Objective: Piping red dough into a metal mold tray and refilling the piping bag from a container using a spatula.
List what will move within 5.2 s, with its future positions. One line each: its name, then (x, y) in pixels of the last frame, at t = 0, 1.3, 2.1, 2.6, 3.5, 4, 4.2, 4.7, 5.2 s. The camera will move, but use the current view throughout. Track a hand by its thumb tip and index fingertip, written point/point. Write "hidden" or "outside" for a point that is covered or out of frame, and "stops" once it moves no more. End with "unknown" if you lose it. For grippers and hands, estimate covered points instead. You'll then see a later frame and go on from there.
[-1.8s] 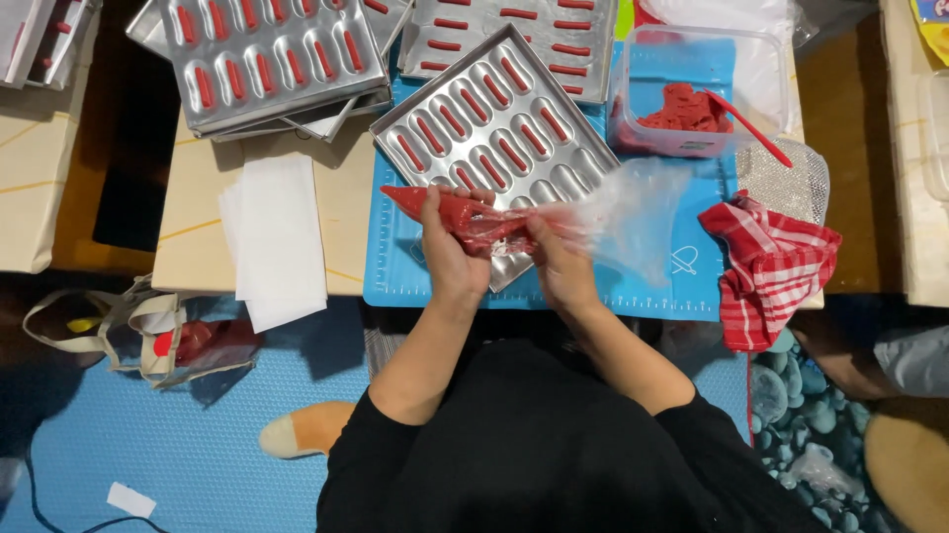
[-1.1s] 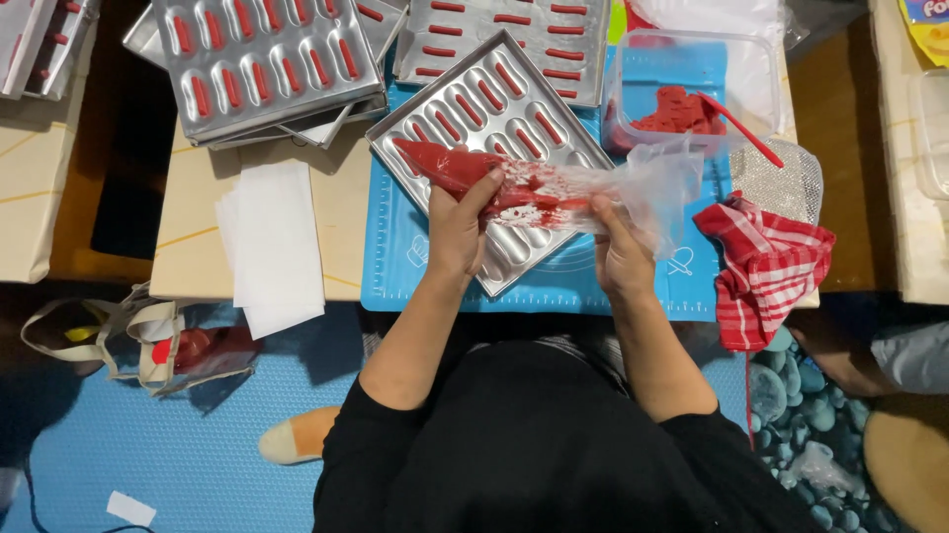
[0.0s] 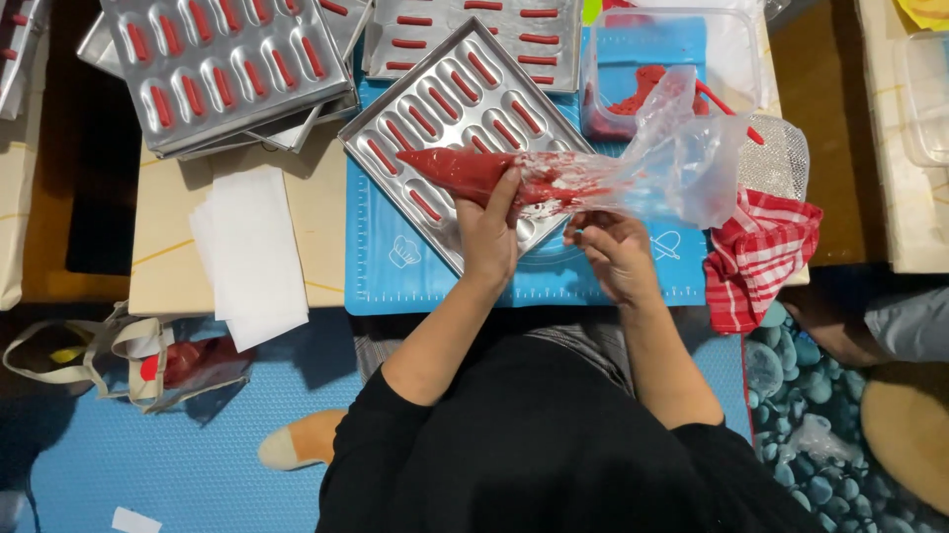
piping bag with red dough: (534, 178) (473, 224) (433, 261) (436, 267) (439, 282) (434, 284) (435, 278) (436, 284) (431, 288)
left hand: (522, 176)/(490, 161) (453, 244)/(427, 223) (414, 258)/(379, 230) (446, 292)/(453, 309) (432, 269)/(439, 272) (419, 267)/(428, 266) (427, 269)/(434, 263) (432, 274)/(437, 269) (409, 275)/(427, 268)
right hand: (582, 232)/(586, 213) (510, 213)/(514, 203) (467, 277)/(474, 262) (468, 286)/(472, 306) (469, 334)/(461, 327) (469, 332)/(488, 291) (479, 306)/(469, 298) (485, 298)/(463, 307) (501, 292)/(499, 322)

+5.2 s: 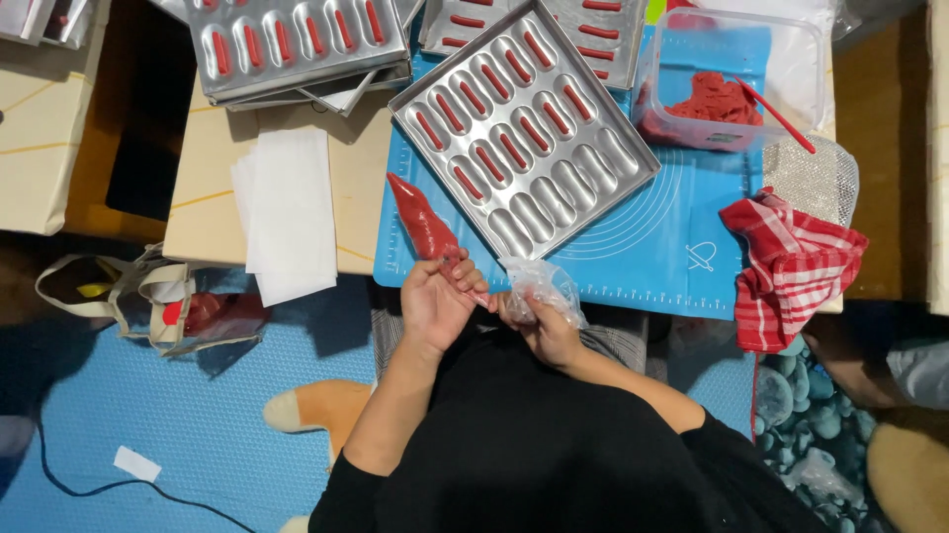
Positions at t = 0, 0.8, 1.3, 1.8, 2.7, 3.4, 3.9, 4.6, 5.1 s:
piping bag with red dough: (460, 271) (467, 278) (575, 276) (595, 283) (596, 289) (597, 275) stops
left hand: (439, 255)/(458, 251) (456, 232)/(453, 236) (524, 227)/(524, 231) (555, 235)/(558, 249) (526, 242)/(541, 246) (532, 229)/(548, 245) (527, 232)/(549, 247) (526, 237)/(549, 250) (525, 240)/(551, 252)
right hand: (530, 283)/(525, 313) (510, 310)/(509, 295) (597, 264)/(564, 272) (648, 272)/(607, 311) (643, 287)/(586, 324) (650, 264)/(600, 302) (641, 259)/(593, 301) stops

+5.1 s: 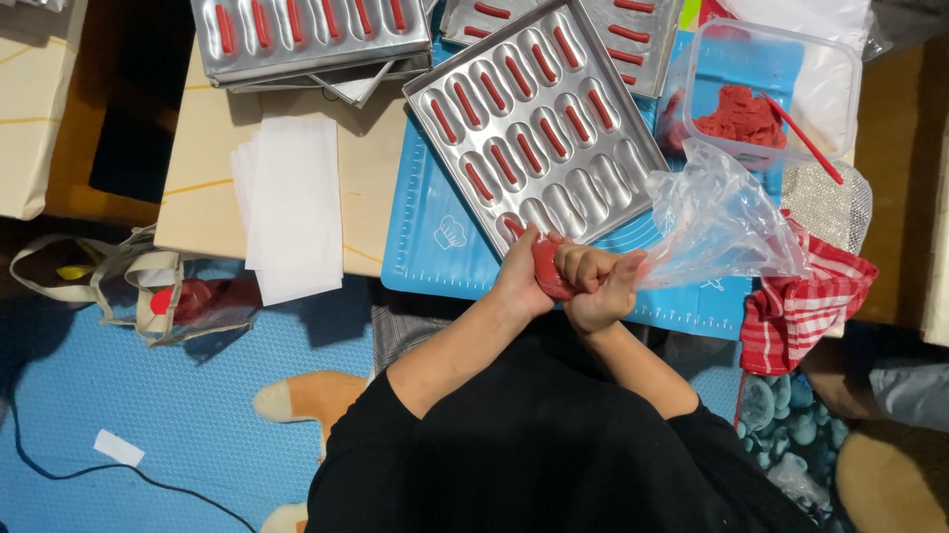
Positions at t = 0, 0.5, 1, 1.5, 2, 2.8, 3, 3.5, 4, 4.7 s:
piping bag with red dough: (601, 265) (602, 275) (603, 281) (605, 286) (611, 298) (616, 307) (619, 306) (637, 317) (647, 325) (647, 325)
red spatula: (802, 138) (802, 138) (802, 138) (802, 138) (802, 138) (802, 138) (802, 138) (802, 138) (813, 138) (790, 170)
left hand: (526, 222)/(553, 236) (533, 231)/(554, 244) (532, 240)/(554, 253) (534, 246)/(554, 256) (536, 254)/(556, 268) (544, 267)/(563, 278) (551, 260)/(577, 276) (572, 282)/(585, 287) (578, 288)/(594, 288) (578, 287)/(600, 292)
right hand: (650, 255)/(599, 297) (655, 268)/(601, 306) (660, 274)/(605, 314) (661, 279)/(606, 319) (670, 295)/(613, 334) (674, 295)/(620, 338) (688, 294)/(634, 335) (618, 341)/(633, 284) (832, 166)/(873, 141) (932, 181)/(905, 180)

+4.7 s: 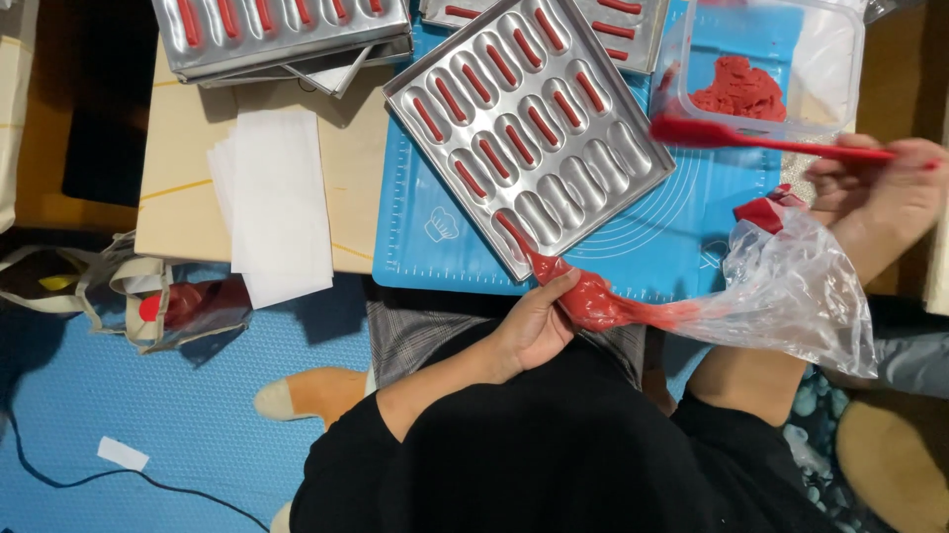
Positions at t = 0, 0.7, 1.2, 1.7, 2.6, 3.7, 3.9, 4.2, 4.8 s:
piping bag with red dough: (644, 309) (641, 303) (604, 349) (457, 285) (440, 292) (442, 282) (441, 279) (448, 270) (456, 233)
red spatula: (786, 145) (598, 199) (596, 195) (670, 165) (705, 212) (797, 103) stops
metal mold tray: (528, 129) (528, 129) (528, 129) (528, 129) (528, 129) (528, 129) (528, 129) (533, 119) (540, 104)
left hand: (573, 274)/(595, 277) (571, 264)/(584, 268) (579, 283)/(581, 276) (439, 208)/(454, 202) (433, 223)/(448, 220) (428, 213)/(443, 207) (427, 207)/(439, 201) (430, 194)/(442, 199) (427, 169)/(423, 163)
right hand: (932, 152)/(904, 151) (647, 157)/(646, 159) (639, 157)/(638, 160) (750, 133)/(752, 135) (779, 217)/(784, 213) (817, 123)/(826, 112) (763, 157)/(847, 154) (624, 189)/(617, 212) (611, 194)/(603, 222)

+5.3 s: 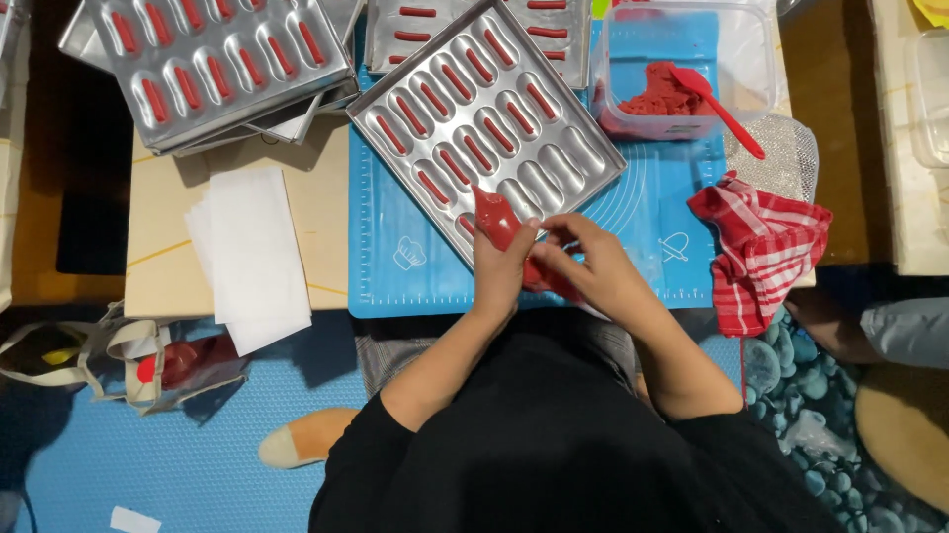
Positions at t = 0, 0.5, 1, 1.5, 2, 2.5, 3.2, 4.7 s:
piping bag with red dough: (528, 259) (560, 290) (566, 290) (576, 275) (575, 268) (576, 269) (579, 272) (585, 278)
left hand: (543, 222)/(512, 213) (569, 281)/(556, 262) (576, 260)/(573, 264) (583, 254)/(574, 234) (575, 222)/(579, 229) (570, 229)/(574, 227) (571, 236)/(577, 235) (579, 253)/(577, 253)
right hand: (533, 250)/(540, 227) (573, 253)/(555, 245) (523, 248)/(534, 257) (507, 233)/(532, 243) (506, 217)/(528, 225) (505, 216)/(526, 225) (509, 217)/(525, 228) (521, 227)/(530, 239)

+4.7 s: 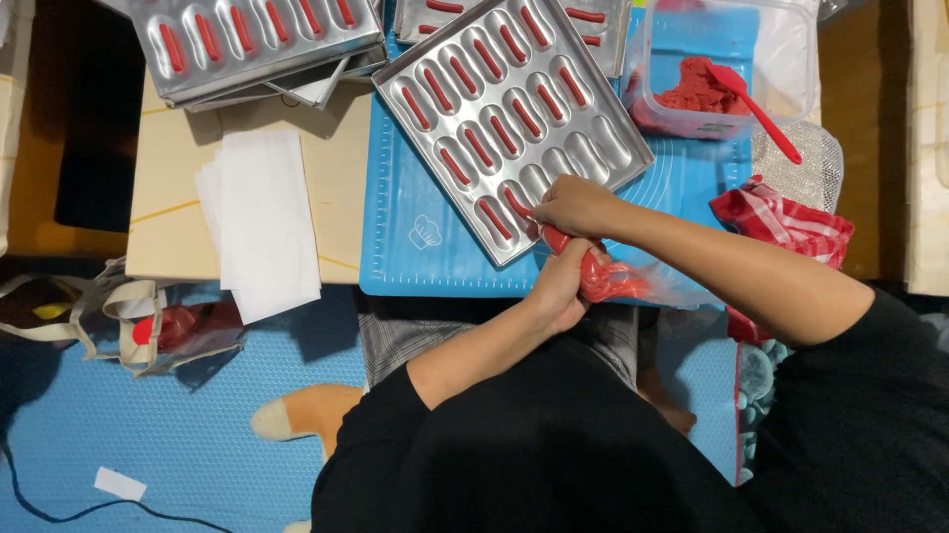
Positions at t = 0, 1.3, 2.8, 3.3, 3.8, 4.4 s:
piping bag with red dough: (601, 272) (606, 275) (602, 284) (610, 297) (607, 309) (599, 305)
red spatula: (755, 111) (755, 111) (598, 174) (590, 177) (798, 71) (773, 120)
left hand: (597, 247)/(595, 247) (596, 245)/(585, 251) (593, 241)/(584, 264) (616, 264)/(605, 281) (612, 285)/(615, 294) (605, 287)/(604, 295)
right hand: (539, 216)/(546, 230) (537, 191)/(577, 209) (629, 143)/(634, 134) (617, 144)/(623, 140) (905, 64)/(904, 62) (846, 105)/(842, 99)

